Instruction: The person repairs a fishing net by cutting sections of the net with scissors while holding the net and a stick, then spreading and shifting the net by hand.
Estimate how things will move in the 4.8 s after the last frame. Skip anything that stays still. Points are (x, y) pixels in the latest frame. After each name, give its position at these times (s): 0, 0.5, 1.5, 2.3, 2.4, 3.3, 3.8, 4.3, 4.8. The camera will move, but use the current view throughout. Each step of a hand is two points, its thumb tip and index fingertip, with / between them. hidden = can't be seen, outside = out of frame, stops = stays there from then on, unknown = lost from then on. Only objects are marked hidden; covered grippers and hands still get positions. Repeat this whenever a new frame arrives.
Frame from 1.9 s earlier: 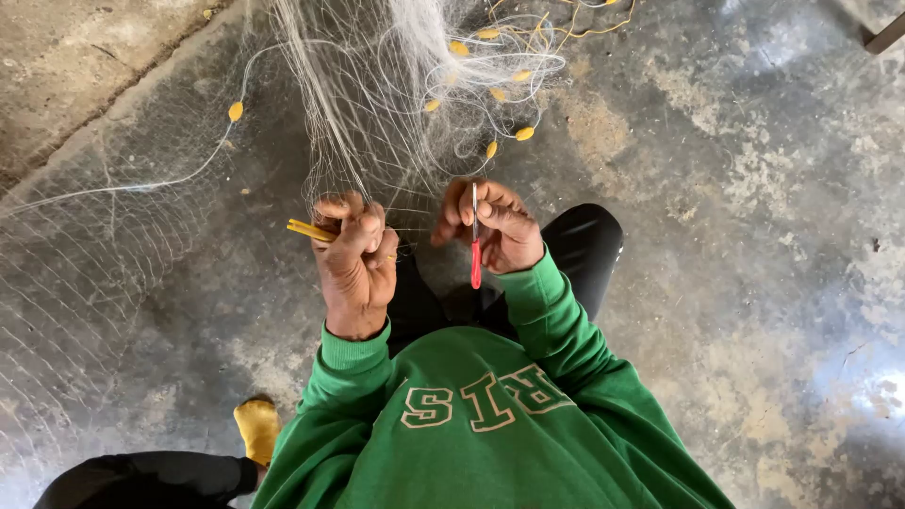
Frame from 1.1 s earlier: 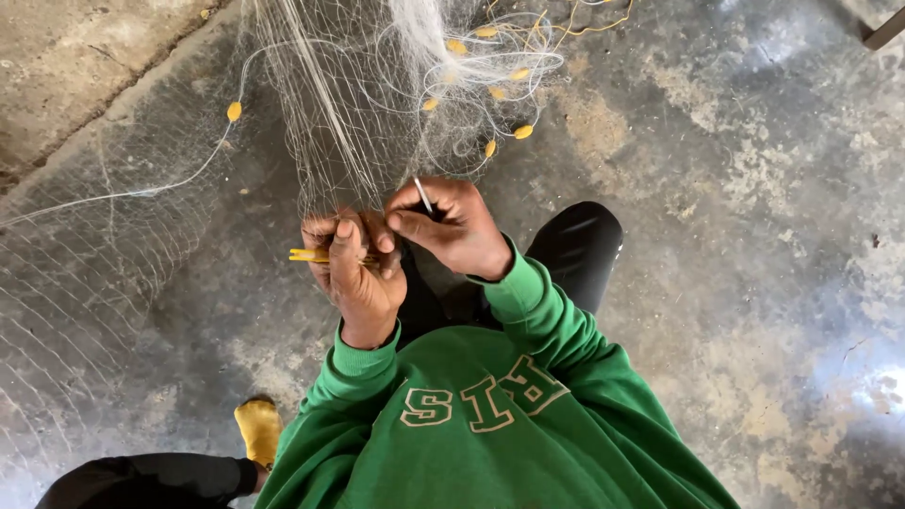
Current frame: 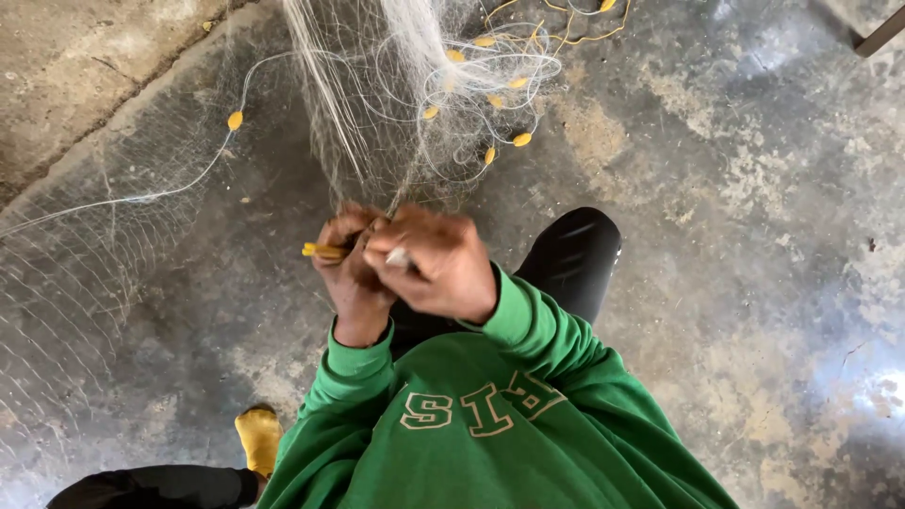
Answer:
red-handled scissors: (399, 259) (458, 234) (379, 205) (372, 201) (372, 200) (375, 201) (378, 202) (455, 252) (425, 205)
yellow netting needle stick: (328, 252) (318, 242) (326, 250) (325, 251) (324, 250) (329, 250) (326, 244) (343, 257) (338, 271)
white fishing net with yellow floats: (375, 113) (374, 112) (372, 113) (370, 114) (370, 113) (374, 112) (372, 113) (365, 119) (361, 127)
left hand: (381, 224)/(374, 234) (381, 249)/(351, 239) (388, 253)/(357, 239) (387, 241)/(361, 250) (379, 233)/(365, 245) (395, 247)/(365, 241) (383, 240)/(358, 240) (308, 231)/(335, 233) (304, 249)/(328, 256)
right hand: (371, 253)/(364, 254) (459, 251)/(429, 216) (390, 209)/(394, 212) (390, 205)/(382, 210) (390, 203)/(382, 208) (395, 206)/(387, 211) (396, 211)/(381, 210) (442, 222)/(438, 229) (385, 208)/(386, 211)

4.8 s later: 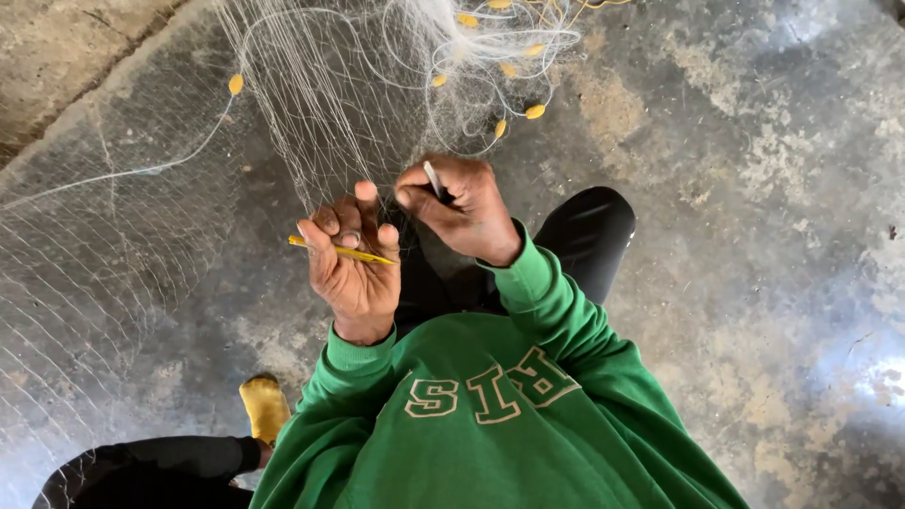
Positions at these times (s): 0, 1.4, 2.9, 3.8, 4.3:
red-handled scissors: (436, 184) (486, 173) (418, 244) (423, 248) (424, 251)
white fishing net with yellow floats: (368, 96) (362, 101) (378, 112) stops
left hand: (307, 226)/(332, 234) (315, 235)/(342, 232) (333, 235)/(361, 235) (339, 234)/(364, 235) (341, 229)/(367, 232)
right hand: (393, 186)/(393, 189) (456, 182)/(447, 165) (428, 244)/(435, 240) (430, 246)/(457, 243) (431, 246)/(456, 243)

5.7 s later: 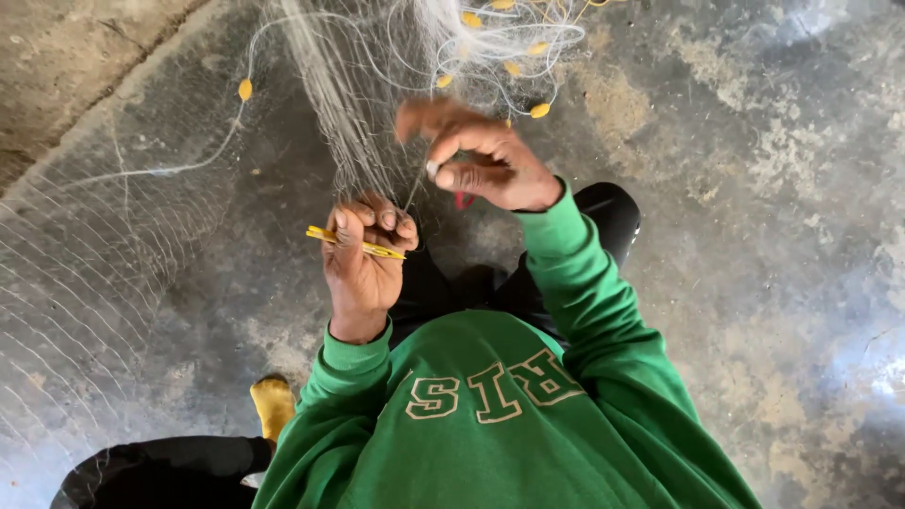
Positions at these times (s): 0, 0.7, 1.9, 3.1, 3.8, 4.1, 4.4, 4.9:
red-handled scissors: (452, 187) (529, 203) (378, 220) (401, 98) (401, 225) (397, 226) (396, 228) (386, 236)
yellow netting needle stick: (356, 243) (317, 252) (287, 200) (193, 211) (117, 211) (148, 208) (193, 192) (298, 146)
white fishing net with yellow floats: (379, 88) (377, 89) outside outside outside outside outside outside
left hand: (342, 217)/(368, 227) (293, 233)/(313, 214) (326, 171)/(326, 169) (208, 173)/(233, 198) (119, 173)/(151, 193) (119, 173)/(142, 182) (153, 164)/(177, 171) (285, 114)/(301, 124)
right hand: (436, 182)/(432, 174) (538, 186)/(523, 186) (378, 215)/(375, 214) (407, 100)/(408, 100) (402, 225)/(398, 222) (398, 226)/(403, 224) (398, 229)/(402, 225) (388, 240)/(390, 235)

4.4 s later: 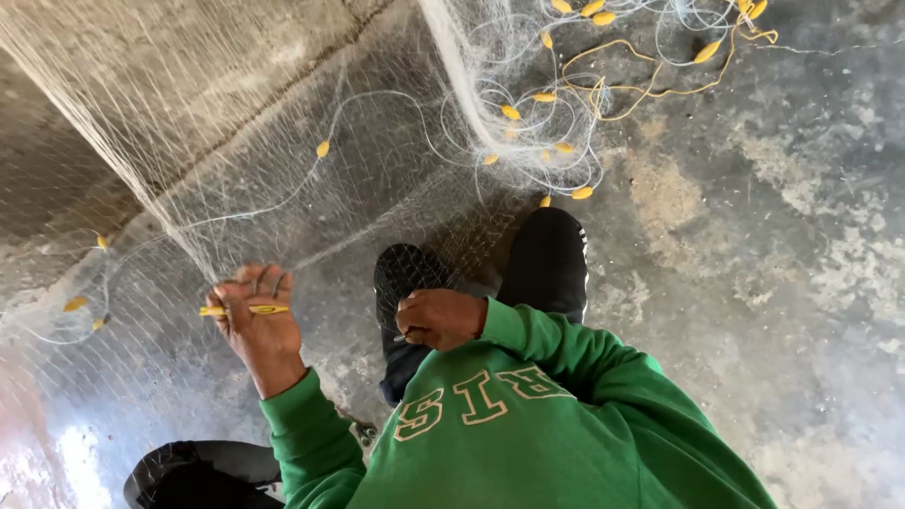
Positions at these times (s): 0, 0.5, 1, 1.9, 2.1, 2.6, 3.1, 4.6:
red-handled scissors: (402, 336) (391, 342) hidden hidden hidden (605, 267) (572, 266) hidden
yellow netting needle stick: (245, 310) (324, 281) (283, 301) (142, 389) (150, 362) (299, 244) (299, 258) (372, 227)
white fishing net with yellow floats: (339, 153) (366, 150) (375, 144) (324, 173) (327, 166) (415, 130) (420, 123) (434, 120)
left hand: (221, 291)/(236, 294) (317, 259)/(331, 261) (277, 281)/(294, 291) (149, 356)/(181, 375) (150, 329)/(184, 347) (304, 220)/(317, 234) (273, 241)/(287, 235) (386, 218)/(377, 208)
right hand: (403, 339)/(407, 335) (394, 345)/(397, 340) (394, 306)/(386, 309) (384, 183)/(377, 154) (457, 189)/(476, 200) (583, 277)/(589, 279) (559, 270)/(557, 260) (431, 328)/(404, 293)

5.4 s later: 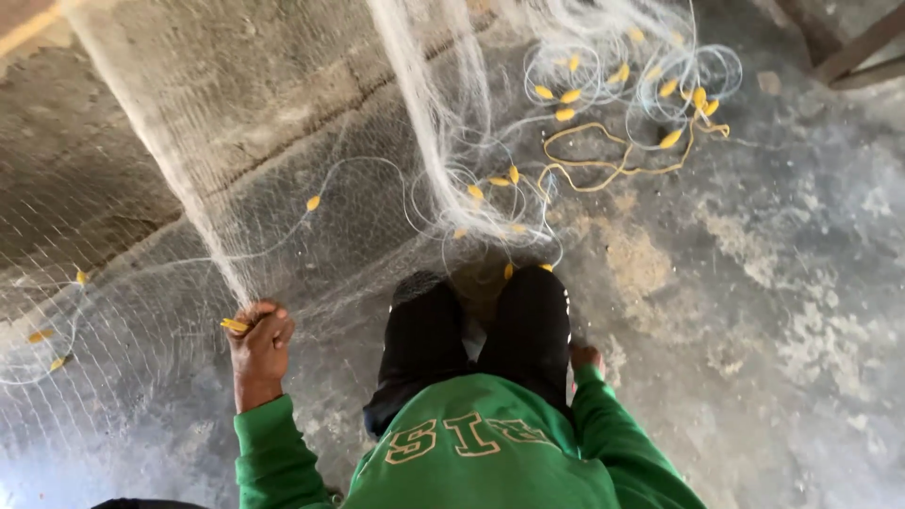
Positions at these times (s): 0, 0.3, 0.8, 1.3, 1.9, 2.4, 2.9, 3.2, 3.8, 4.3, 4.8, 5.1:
yellow netting needle stick: (236, 327) (229, 330) (229, 342) (160, 319) (274, 294) (337, 294) (276, 319) (253, 349) (135, 414) (141, 349) (139, 354) (149, 344)
white fishing net with yellow floats: (361, 170) (355, 165) (348, 159) (354, 172) (377, 182) (376, 206) (367, 211) (358, 208) (330, 194) (344, 195) (323, 204) (331, 203)
left hand: (283, 318)/(272, 311) (279, 321)/(266, 315) (277, 332)/(264, 331) (199, 295)/(183, 304) (289, 270)/(284, 263) (367, 283)/(373, 269) (282, 299)/(295, 302) (258, 331)/(276, 329) (154, 394)/(173, 390) (110, 331)/(125, 329) (119, 336)/(138, 330) (128, 326)/(149, 321)
right hand: (574, 352)/(574, 360) (577, 329)/(586, 329) (386, 165)/(399, 115) (414, 322)/(404, 298) (385, 344)/(356, 319) (383, 354)/(363, 327) (378, 354)/(356, 335) (369, 377)/(348, 363) (381, 178)/(392, 126) (416, 324)/(413, 301) (462, 306)/(456, 281) (453, 323)/(446, 294)

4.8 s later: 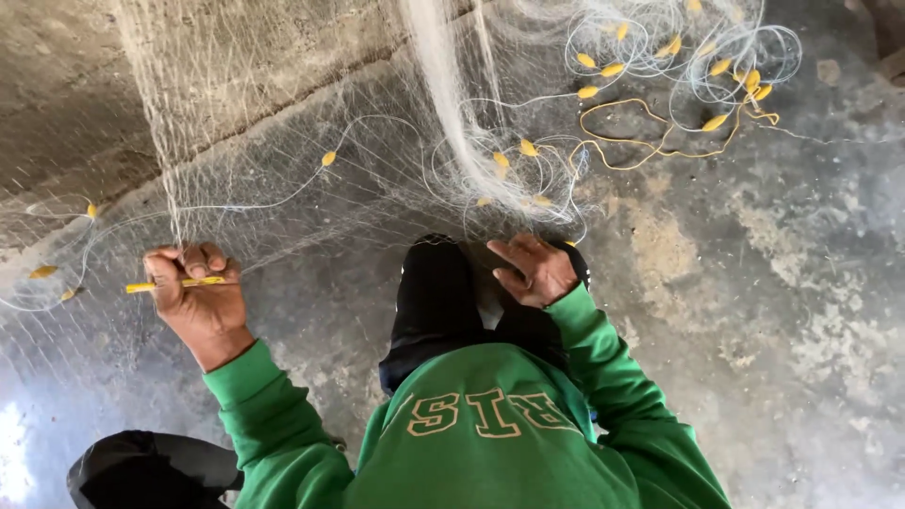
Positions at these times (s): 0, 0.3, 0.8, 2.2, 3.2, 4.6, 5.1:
yellow netting needle stick: (175, 284) (186, 275) (309, 265) (195, 282) (288, 241) (304, 226) (389, 223)
white fishing net with yellow floats: (368, 148) (376, 148) (388, 136) (369, 123) (401, 113) (392, 97) (430, 96)
left hand: (157, 264)/(175, 260) (168, 254)/(187, 252) (327, 239)/(344, 233) (204, 250)/(218, 261) (285, 215)/(312, 194) (298, 203)/(309, 197) (420, 199)/(433, 213)
right hand: (496, 270)/(493, 243) (486, 285)/(481, 256) (378, 331)/(348, 306) (498, 173)/(509, 131) (332, 255)/(305, 208) (366, 278)/(339, 251) (466, 226)/(467, 189)

